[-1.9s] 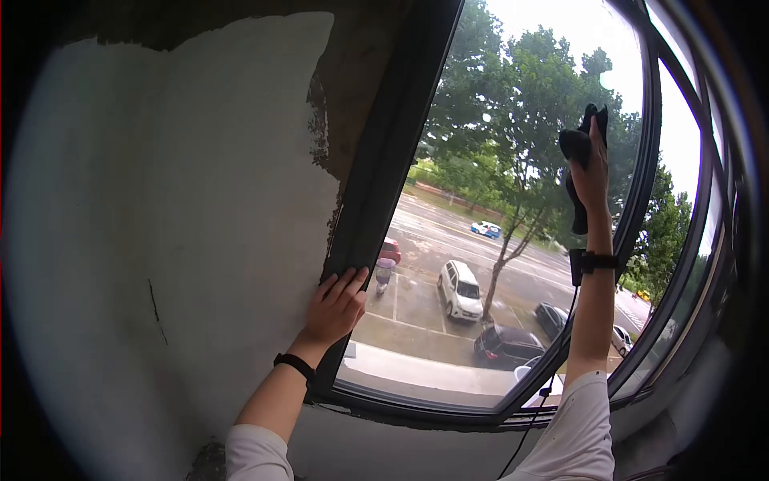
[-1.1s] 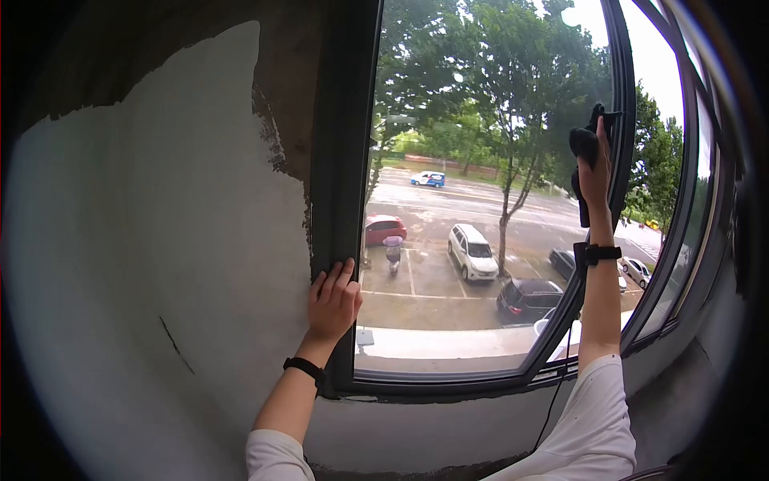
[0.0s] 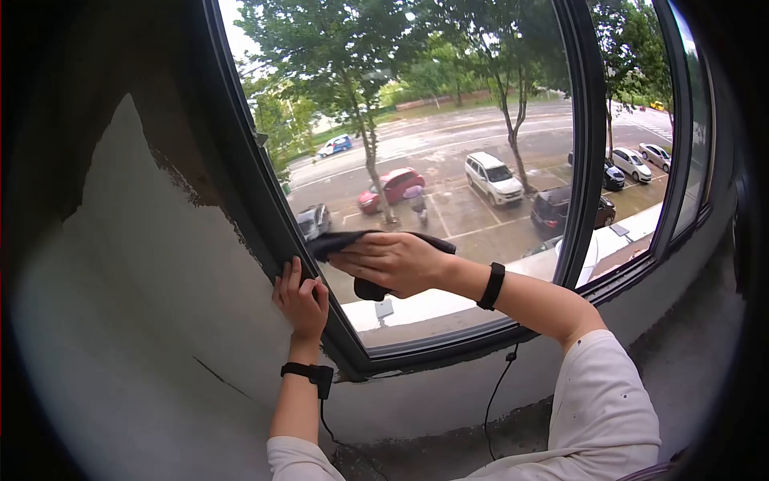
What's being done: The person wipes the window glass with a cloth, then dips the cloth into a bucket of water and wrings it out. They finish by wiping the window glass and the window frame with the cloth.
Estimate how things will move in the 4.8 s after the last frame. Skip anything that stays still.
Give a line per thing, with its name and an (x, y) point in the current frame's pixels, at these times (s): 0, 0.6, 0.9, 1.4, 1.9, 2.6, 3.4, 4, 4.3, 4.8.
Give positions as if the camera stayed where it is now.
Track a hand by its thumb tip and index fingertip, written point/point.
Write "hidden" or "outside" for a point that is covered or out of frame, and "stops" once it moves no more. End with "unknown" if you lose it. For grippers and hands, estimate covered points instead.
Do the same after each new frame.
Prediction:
dark gray cleaning cloth: (367, 253) (444, 155) (400, 313) (505, 176) (524, 297) (467, 305) (399, 330) (420, 237) (445, 341) (483, 177)
right hand: (372, 277)/(335, 259) (448, 179)/(437, 121) (401, 329)/(380, 320) (513, 195)/(504, 152) (530, 308)/(515, 306) (472, 321)/(453, 315) (406, 347)/(385, 337) (431, 250)/(412, 235) (454, 350)/(446, 348) (488, 191)/(476, 161)

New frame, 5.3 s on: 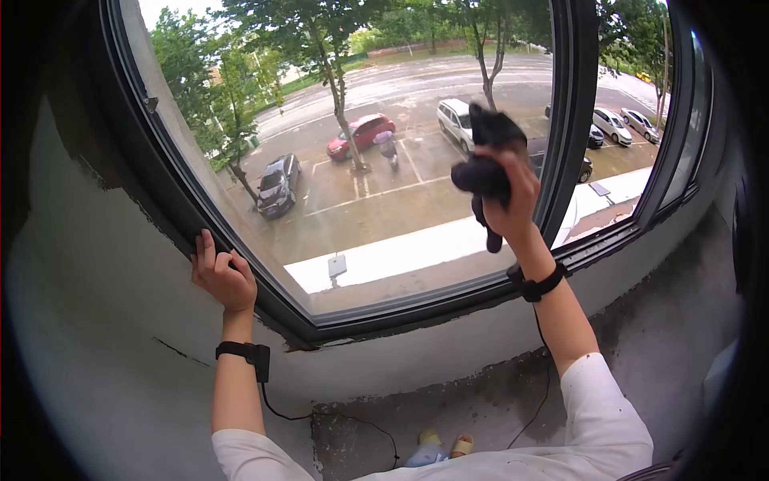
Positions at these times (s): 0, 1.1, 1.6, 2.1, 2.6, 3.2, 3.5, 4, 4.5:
dark gray cleaning cloth: (487, 162) (619, 196) (567, 218) (566, 228) (550, 218) (549, 223) (548, 223) (546, 238) (547, 232)
left hand: (234, 255)/(231, 255) (213, 260)/(202, 258) (430, 336)/(417, 336) (582, 238)/(569, 214) (573, 234)/(570, 218) (566, 236)/(569, 219) (569, 235)/(572, 216) (577, 238)/(576, 213) (575, 238)/(576, 211)
right hand: (491, 184)/(482, 154) (622, 189)/(608, 169) (569, 211)/(549, 208) (566, 215)/(556, 230) (563, 215)/(546, 220) (552, 228)/(542, 218) (562, 215)/(545, 222) (553, 228)/(539, 234) (554, 222)/(551, 241)

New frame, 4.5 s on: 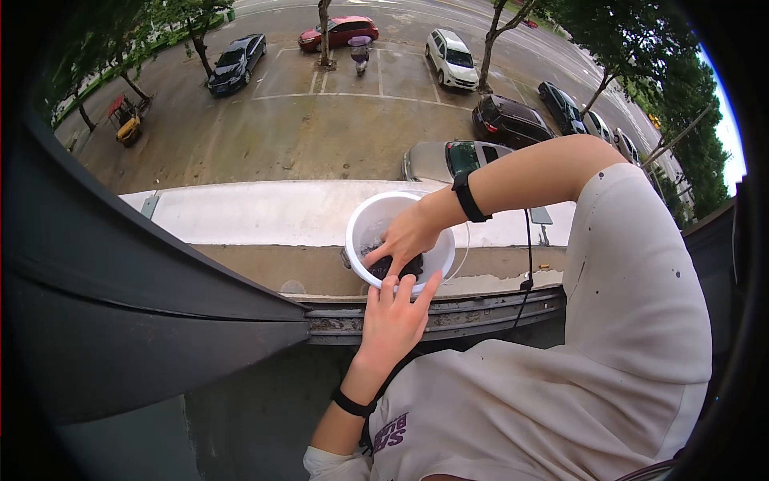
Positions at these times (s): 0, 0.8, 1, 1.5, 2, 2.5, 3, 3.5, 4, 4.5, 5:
dark gray cleaning cloth: (394, 263) (391, 260) (396, 267) (403, 273) (394, 224) (417, 194) (432, 154) (449, 149) (408, 176) (430, 166) (414, 184)
left hand: (420, 306)/(440, 272) (418, 303)/(436, 268) (419, 306)/(438, 270) (422, 302)/(439, 270) (389, 282)/(390, 253) (420, 246)/(395, 200) (395, 152)/(399, 140) (476, 95)/(470, 75) (361, 210)/(346, 189) (399, 195)/(397, 169) (374, 138)/(405, 154)
right hand: (415, 251)/(390, 281) (414, 276)/(377, 273) (418, 275)/(367, 273) (415, 262)/(402, 262) (439, 223)/(380, 209) (445, 174)/(403, 145) (479, 142)/(470, 117) (427, 224)/(437, 143) (443, 176)/(430, 139) (467, 156)/(459, 126) (442, 183)/(432, 154)

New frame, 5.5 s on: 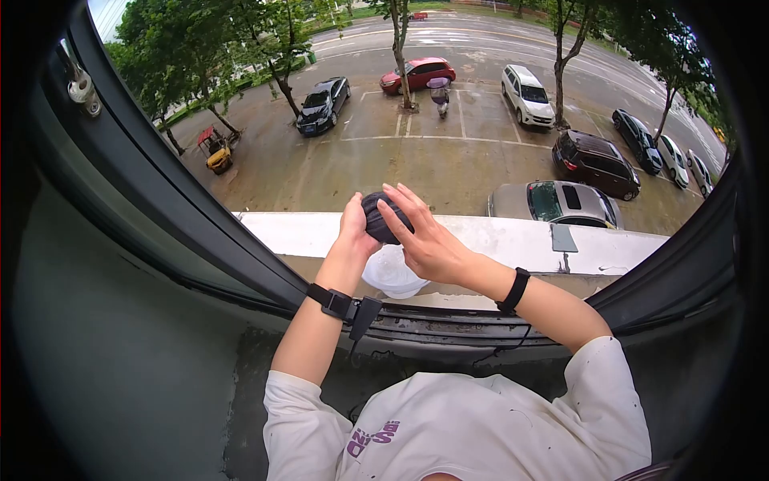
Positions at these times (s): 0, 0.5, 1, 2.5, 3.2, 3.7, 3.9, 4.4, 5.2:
dark gray cleaning cloth: (384, 218) (386, 222) (387, 218) (399, 202) (519, 284) (547, 345) (558, 381) outside (571, 418)
small white plastic bucket: (396, 267) (396, 267) (396, 267) (396, 267) (399, 262) (427, 260) (464, 257) (509, 261) (534, 280)
left hand: (359, 191)/(388, 192) (377, 201)/(381, 201) (389, 206)/(382, 200) (365, 211)/(358, 206) (367, 266)/(364, 255) (394, 258)/(398, 243) (433, 256)/(437, 240) (491, 261)/(491, 254) (541, 384)/(550, 380)
right hand: (411, 242)/(378, 205) (397, 233)/(386, 174) (378, 243)/(383, 229) (406, 228)/(404, 198) (515, 304)/(527, 276) (544, 364)/(559, 337) (552, 400)/(568, 378) outside (568, 423)/(571, 419)

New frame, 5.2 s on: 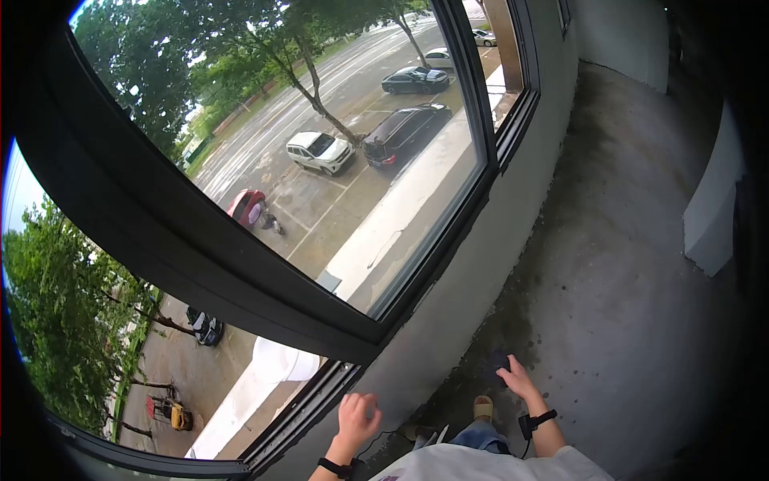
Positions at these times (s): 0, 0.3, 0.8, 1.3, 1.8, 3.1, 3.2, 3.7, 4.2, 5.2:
dark gray cleaning cloth: (500, 362) (427, 394) (472, 450) (566, 444) (662, 330) outside outside hidden outside outside
left hand: (375, 406)/(375, 399) (422, 386)/(418, 382) (478, 451)/(458, 440) (578, 451)/(551, 443) (662, 311)/(646, 308) (277, 257)/(237, 226) (274, 258)/(240, 226) (272, 268)/(237, 232) stops
right hand: (498, 371)/(504, 360) (429, 413)/(423, 392) (480, 443)/(474, 436) (578, 435)/(564, 423) (683, 330)/(660, 299) outside outside unknown

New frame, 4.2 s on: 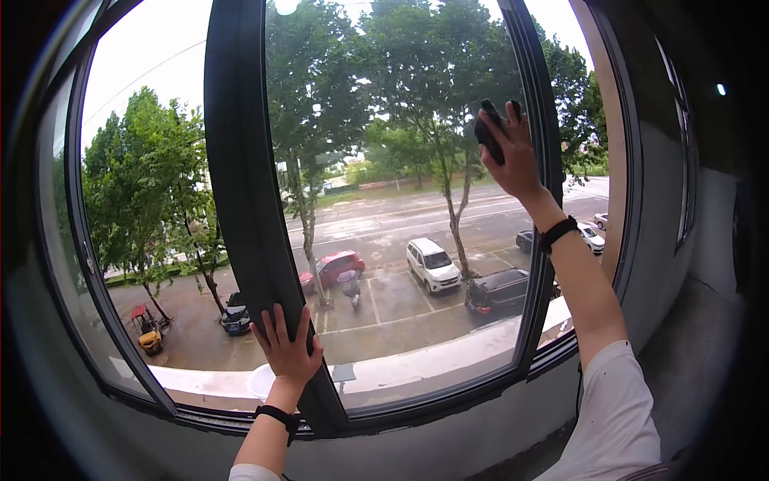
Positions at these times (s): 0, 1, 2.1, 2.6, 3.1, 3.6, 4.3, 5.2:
dark gray cleaning cloth: (495, 131) (452, 59) (382, 88) (471, 156) (331, 84) (485, 142) (366, 261) (305, 214)
right hand: (485, 145)/(482, 112) (440, 63)/(447, 44) (367, 108)/(368, 79) (464, 168)/(462, 147) (316, 98)/(314, 83) (480, 156)/(480, 141) (362, 282)/(356, 265) (301, 238)/(291, 220)

